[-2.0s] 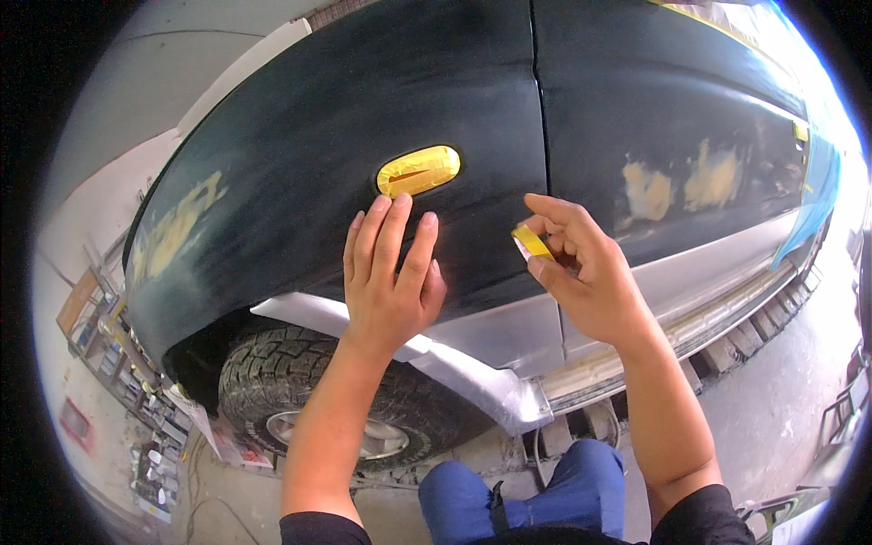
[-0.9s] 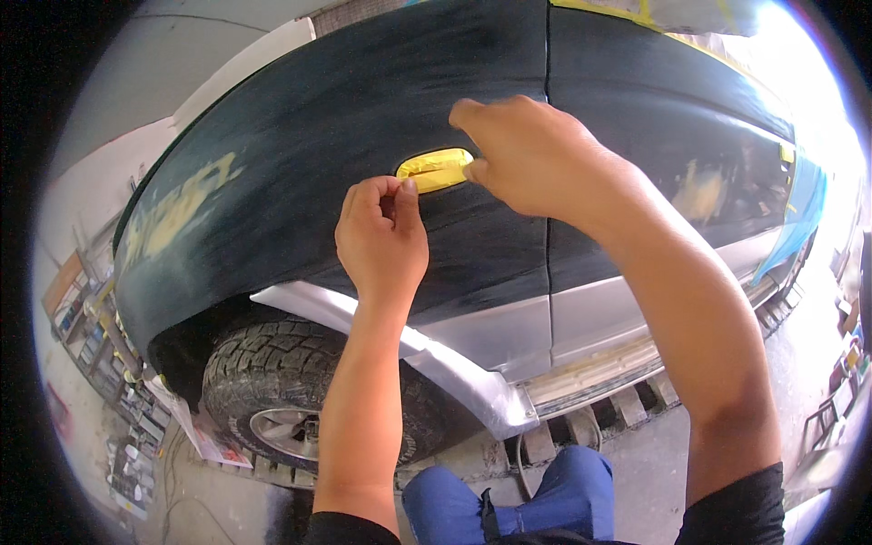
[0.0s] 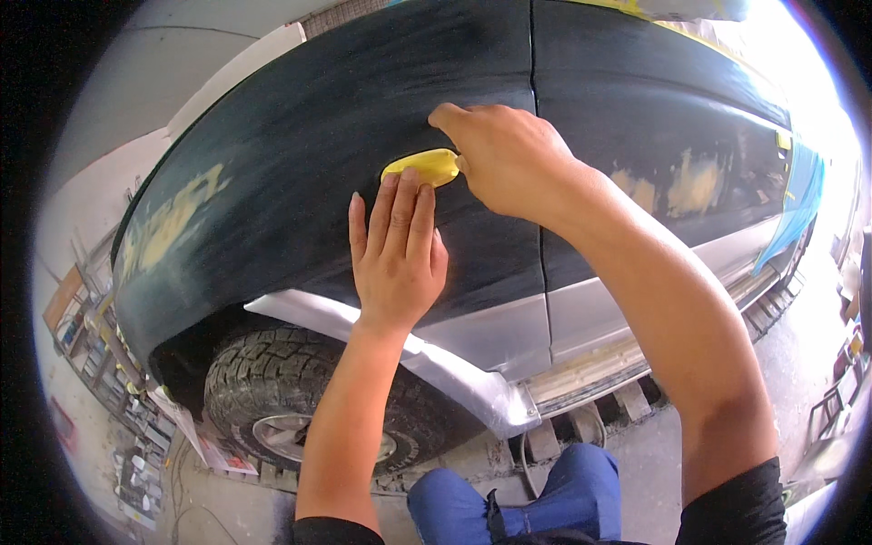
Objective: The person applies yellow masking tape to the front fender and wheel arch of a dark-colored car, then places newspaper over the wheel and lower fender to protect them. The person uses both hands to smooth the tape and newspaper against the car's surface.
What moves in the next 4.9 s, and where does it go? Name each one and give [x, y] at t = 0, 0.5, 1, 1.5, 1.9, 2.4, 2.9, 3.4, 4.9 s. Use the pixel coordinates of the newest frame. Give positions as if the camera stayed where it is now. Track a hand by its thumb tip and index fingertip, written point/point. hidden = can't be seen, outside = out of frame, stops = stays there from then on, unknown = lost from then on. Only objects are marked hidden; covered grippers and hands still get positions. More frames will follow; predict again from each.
roll of yellow masking tape: [477, 169] [508, 189] [542, 213] [573, 248] [633, 333] [739, 450] outside outside outside
left hand: [431, 231]/[428, 181] [444, 224]/[458, 175] [446, 225]/[464, 177] [436, 239]/[452, 193] [407, 274]/[438, 219] [407, 295]/[444, 227] [412, 294]/[432, 225] [405, 293]/[425, 220] outside
right hand: [466, 159]/[454, 130] [457, 173]/[452, 140] [552, 209]/[558, 159] [580, 256]/[581, 218] [638, 347]/[636, 321] [741, 448]/[740, 411] [745, 533]/[750, 499] unknown

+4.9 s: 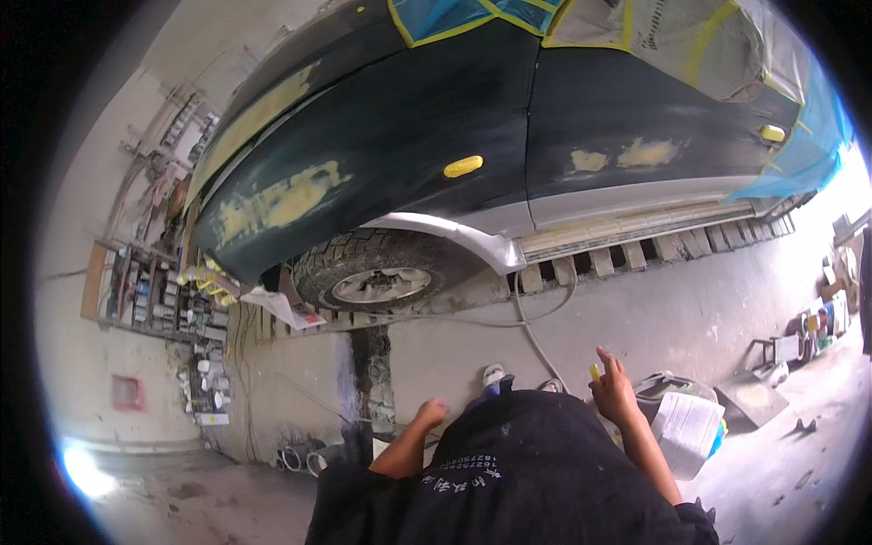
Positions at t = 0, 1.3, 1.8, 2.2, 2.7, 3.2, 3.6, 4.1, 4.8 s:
roll of yellow masking tape: [597, 373] [596, 370] [563, 372] [494, 353] [443, 330] [412, 322] [374, 332] [355, 335] [348, 334]
newspaper sheet with bold headline: [283, 308] [283, 308] [283, 308] [283, 308] [283, 308] [283, 308] [282, 295] [272, 292] [268, 289]
left hand: [448, 407]/[443, 408] [463, 404]/[459, 407] [446, 415]/[442, 419] [403, 399]/[403, 399] [354, 364]/[355, 366] [303, 330]/[298, 334] [295, 303]/[298, 305] [289, 290]/[286, 288] [291, 289]/[281, 288]
right hand: [599, 382]/[601, 349] [597, 375]/[597, 353] [565, 372]/[567, 352] [494, 353]/[498, 334] [445, 334]/[444, 316] [409, 325]/[411, 310] [372, 335]/[376, 325] [355, 337]/[355, 331] [351, 336]/[347, 330]

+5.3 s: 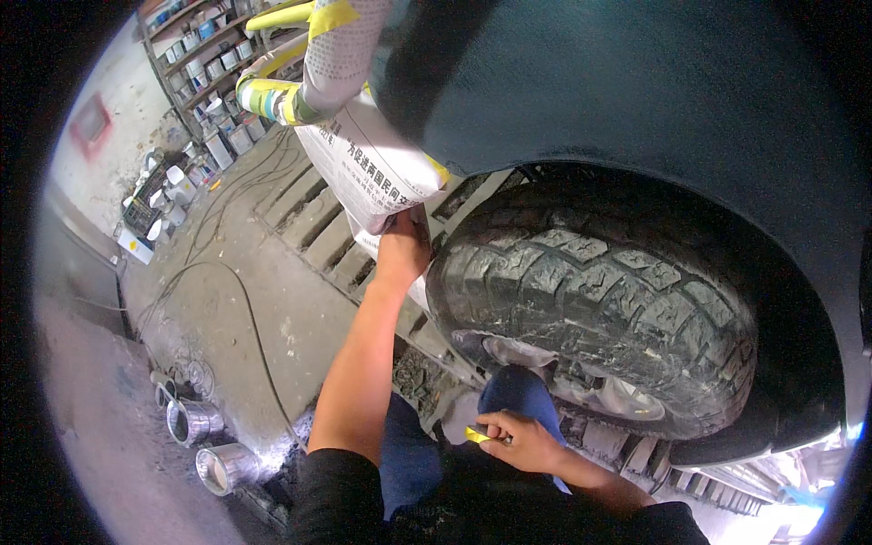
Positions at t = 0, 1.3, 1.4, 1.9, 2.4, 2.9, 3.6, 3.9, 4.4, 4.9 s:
roll of yellow masking tape: [480, 433] [471, 390] [461, 384] [432, 315] [400, 304] [510, 246] [544, 177] hidden hidden hidden
newspaper sheet with bold headline: [375, 174] [401, 192] [401, 192] [401, 192] [401, 192] [401, 192] [401, 192] [401, 192] [395, 185] [388, 184]
left hand: [426, 223]/[424, 205] [418, 277]/[411, 280] [401, 281]/[399, 281] [400, 343]/[395, 308] [338, 273]/[339, 276] [325, 185]/[327, 188] [328, 185]/[318, 186] [422, 245]/[428, 230] [440, 229]/[449, 191] [421, 221]/[436, 190]
right hand: [485, 445]/[481, 417] [486, 405]/[483, 368] [479, 392]/[477, 351] [427, 349]/[427, 304] [404, 350]/[375, 320] [487, 297]/[461, 255] [509, 180]/[510, 165] [491, 144]/[495, 129] [457, 116]/[459, 93] [440, 138]/[445, 120]

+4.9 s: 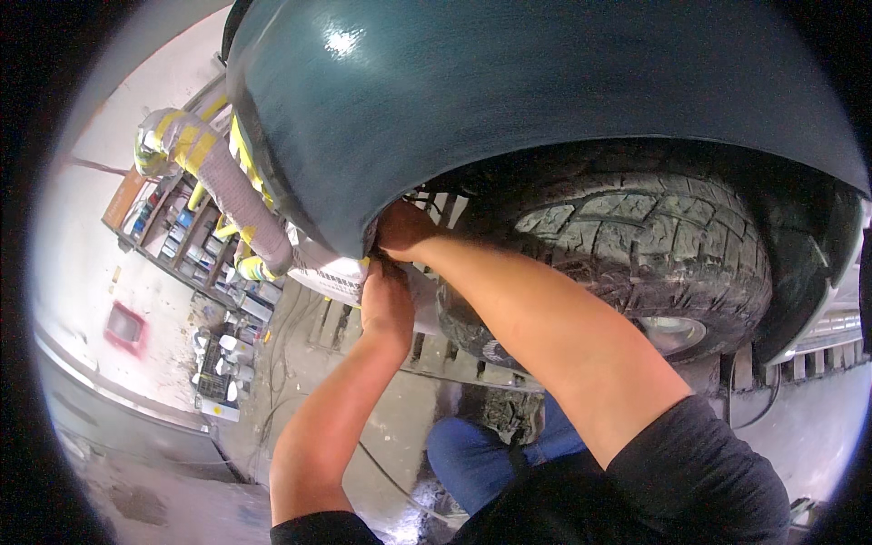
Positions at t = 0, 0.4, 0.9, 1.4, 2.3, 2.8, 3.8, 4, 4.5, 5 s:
roll of yellow masking tape: hidden hidden hidden hidden [459, 370] [423, 327] [462, 373] [459, 381] [470, 383] [471, 386]
newspaper sheet with bold headline: [357, 283] [353, 283] [338, 280] [361, 278] [367, 280] [350, 283] [374, 280] [370, 281] [368, 284] [367, 288]
left hand: [396, 294]/[395, 266] [387, 292]/[386, 269] [393, 304]/[396, 271] [376, 302]/[370, 288] [365, 291]/[349, 293] [413, 336]/[403, 315] [316, 303]/[322, 292] [313, 312]/[317, 301] [380, 309]/[368, 319] [381, 311]/[377, 322]
right hand: [367, 234]/[366, 218] [385, 216]/[400, 200] [410, 289]/[413, 245] [450, 363]/[437, 329] [463, 382]/[448, 345] [429, 345]/[403, 281] [466, 388]/[449, 349] [465, 393]/[447, 357] [473, 396]/[455, 362] [474, 399]/[457, 368]

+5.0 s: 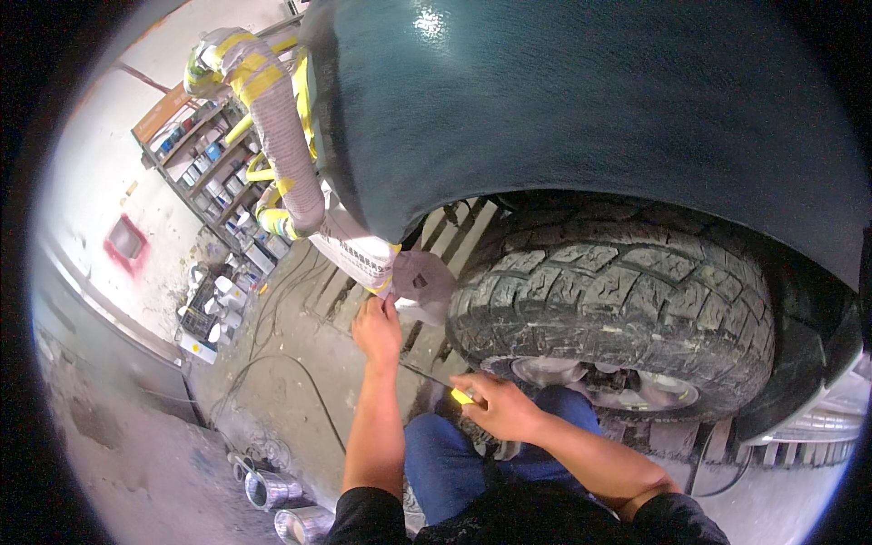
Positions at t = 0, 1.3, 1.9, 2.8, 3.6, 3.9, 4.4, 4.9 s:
roll of yellow masking tape: [463, 395] [442, 340] [435, 299] hidden hidden [441, 272] [442, 313] [444, 334]
newspaper sheet with bold headline: [381, 270] [378, 266] [378, 266] [376, 258] [378, 261] [368, 253] [377, 257] [376, 262]
left hand: [390, 297]/[383, 306] [430, 346]/[421, 330] [354, 294]/[356, 299] [406, 256]/[383, 246] [394, 249]/[379, 246] [395, 243]/[372, 243] [401, 243]/[372, 240] [399, 270]/[370, 244]
right hand: [463, 408]/[454, 374] [445, 357]/[430, 312] [428, 307]/[426, 278] [425, 243]/[447, 231] [457, 235]/[465, 204] [447, 271]/[452, 237] [449, 315]/[448, 282] [451, 338]/[447, 307]

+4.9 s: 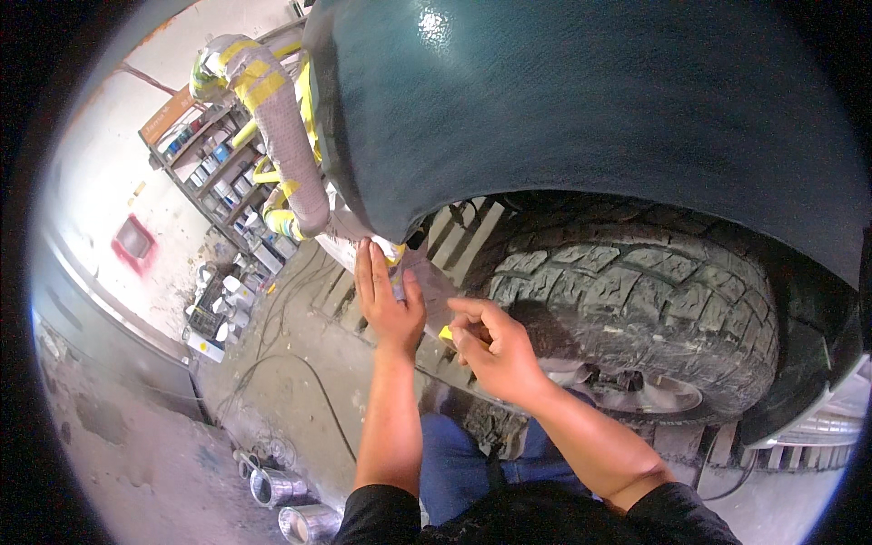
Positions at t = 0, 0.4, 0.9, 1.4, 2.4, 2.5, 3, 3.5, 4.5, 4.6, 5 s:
roll of yellow masking tape: [448, 332] [449, 340] [458, 358] [465, 374] [496, 530] [429, 491] hidden hidden hidden hidden hidden
left hand: [404, 270]/[376, 244] [404, 291]/[368, 258] [401, 293]/[362, 278] [395, 302]/[362, 286] [509, 518]/[526, 516] outside/[558, 533] unknown
right hand: [455, 337]/[452, 306] [456, 344]/[451, 314] [463, 361]/[455, 331] [465, 379]/[456, 352] outside/[502, 488] outside/[466, 457] unknown

